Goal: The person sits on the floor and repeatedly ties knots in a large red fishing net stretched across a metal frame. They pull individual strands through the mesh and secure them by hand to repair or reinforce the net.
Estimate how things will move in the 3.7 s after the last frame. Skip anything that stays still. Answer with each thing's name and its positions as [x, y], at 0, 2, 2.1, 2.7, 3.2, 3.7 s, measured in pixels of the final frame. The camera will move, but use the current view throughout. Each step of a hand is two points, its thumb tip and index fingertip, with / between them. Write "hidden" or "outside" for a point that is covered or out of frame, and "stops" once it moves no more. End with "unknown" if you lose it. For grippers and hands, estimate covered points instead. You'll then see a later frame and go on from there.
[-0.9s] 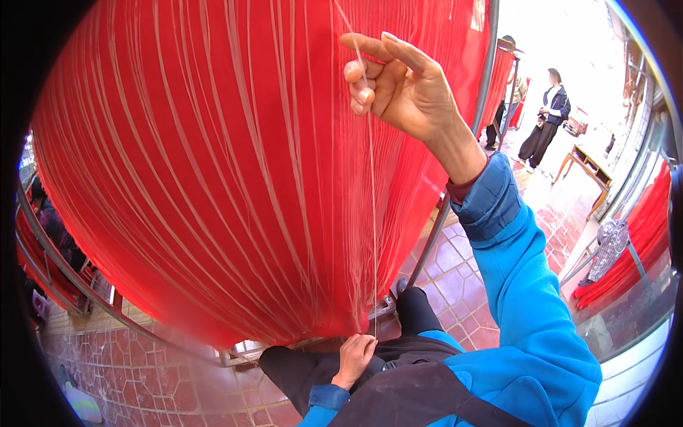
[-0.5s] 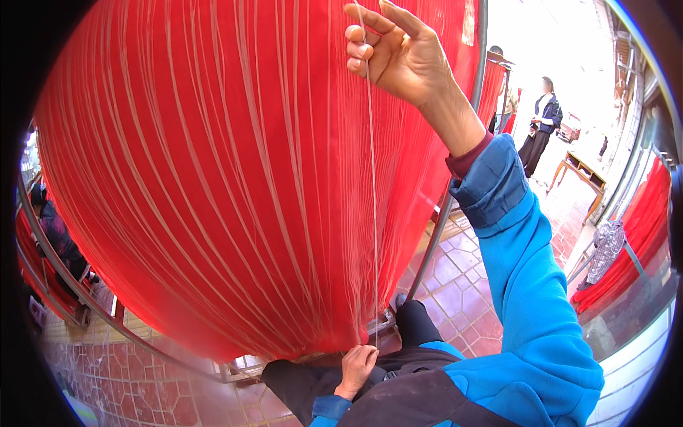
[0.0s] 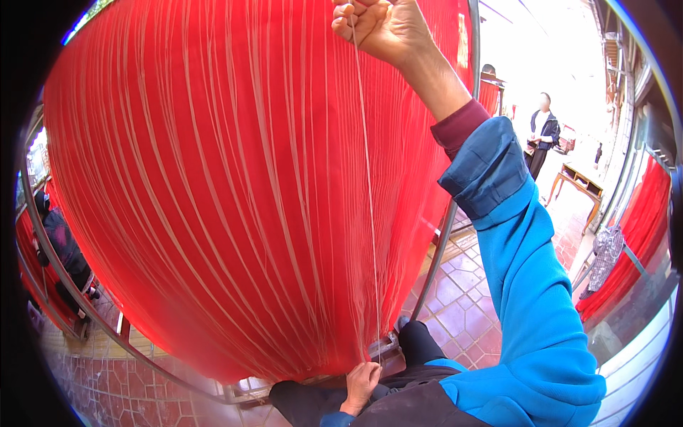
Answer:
thin pale thread strand: [369, 192] [350, 304] [349, 304] [352, 308] [352, 313] [352, 316]
left hand: [380, 368]/[376, 368] [348, 328]/[342, 323] [347, 324]/[342, 320] [353, 325]/[352, 324] [341, 328]/[341, 328] [347, 345]/[347, 343]
right hand: outside [361, 325]/[354, 323] [361, 325]/[353, 323] [358, 321]/[353, 317] [364, 315]/[360, 317] [365, 320]/[363, 323]

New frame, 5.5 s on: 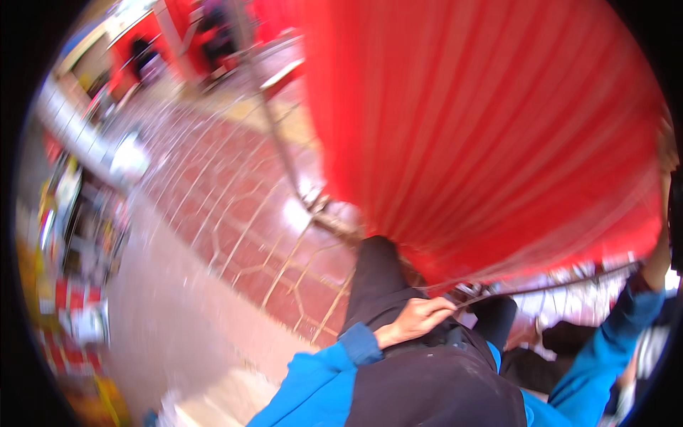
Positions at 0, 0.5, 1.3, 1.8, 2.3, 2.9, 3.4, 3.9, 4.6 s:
thin pale thread strand: hidden [567, 246] [584, 237] [563, 224] [470, 217] [453, 221] [461, 198] hidden hidden
left hand: [448, 312]/[453, 306] [443, 307]/[446, 302] [437, 306]/[443, 303] [432, 279]/[435, 276] [429, 279]/[431, 285] [355, 236]/[363, 239] [414, 249]/[413, 250] [428, 252]/[426, 240] [488, 276]/[490, 267]

